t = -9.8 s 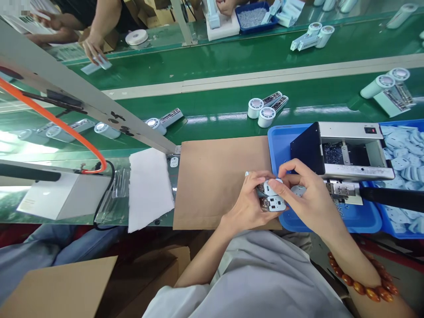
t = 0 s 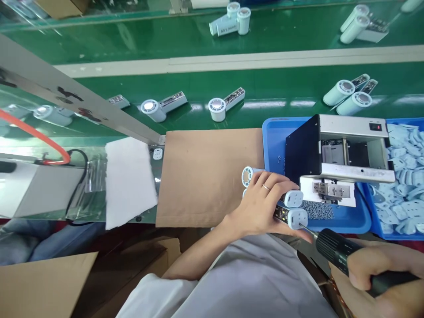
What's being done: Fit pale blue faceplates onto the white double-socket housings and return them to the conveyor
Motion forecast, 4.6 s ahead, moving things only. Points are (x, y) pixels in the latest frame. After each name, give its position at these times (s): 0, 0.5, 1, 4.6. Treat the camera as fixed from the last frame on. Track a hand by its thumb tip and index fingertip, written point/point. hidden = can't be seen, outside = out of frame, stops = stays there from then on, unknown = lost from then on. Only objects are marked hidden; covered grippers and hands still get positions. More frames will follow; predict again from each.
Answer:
pair of white socket housings: (277, 200) (267, 180) (223, 60) hidden
black electric screwdriver: hidden hidden outside (390, 209)
pale blue faceplate: (293, 198) (278, 174) hidden hidden
left hand: (313, 252)/(297, 189) (277, 193)/(284, 169) (229, 90)/(241, 70) (270, 205)/(257, 175)

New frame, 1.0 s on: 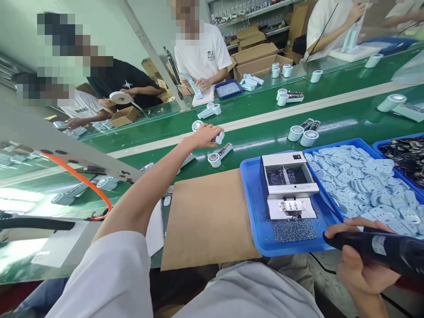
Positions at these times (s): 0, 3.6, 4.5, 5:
pair of white socket housings: hidden (232, 216) (234, 226) (237, 226)
black electric screwdriver: (378, 250) (322, 212) stops
pale blue faceplate: hidden hidden (254, 228) (235, 217)
pale blue faceplate: hidden hidden (271, 230) (262, 231)
left hand: (216, 147)/(222, 134) (248, 227)/(234, 203) (255, 247)/(234, 210) (258, 250)/(232, 220)

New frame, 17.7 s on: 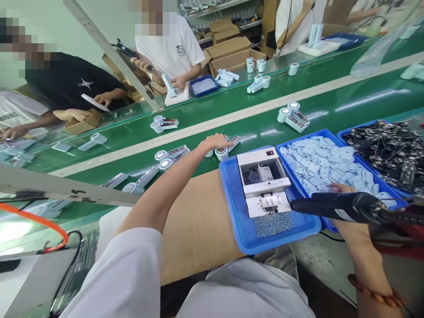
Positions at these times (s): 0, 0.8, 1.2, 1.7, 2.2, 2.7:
pair of white socket housings: (225, 148) (201, 196) (203, 211) (212, 220) (221, 226) (222, 231)
pale blue faceplate: hidden (303, 280) (234, 235) (230, 208) (207, 220) (217, 222)
pale blue faceplate: hidden hidden (249, 240) (241, 219) (223, 216) (227, 220)
left hand: (230, 145)/(224, 142) (210, 203)/(204, 179) (219, 219)/(201, 191) (229, 229)/(214, 209) (235, 236)/(211, 211) (238, 239)/(215, 228)

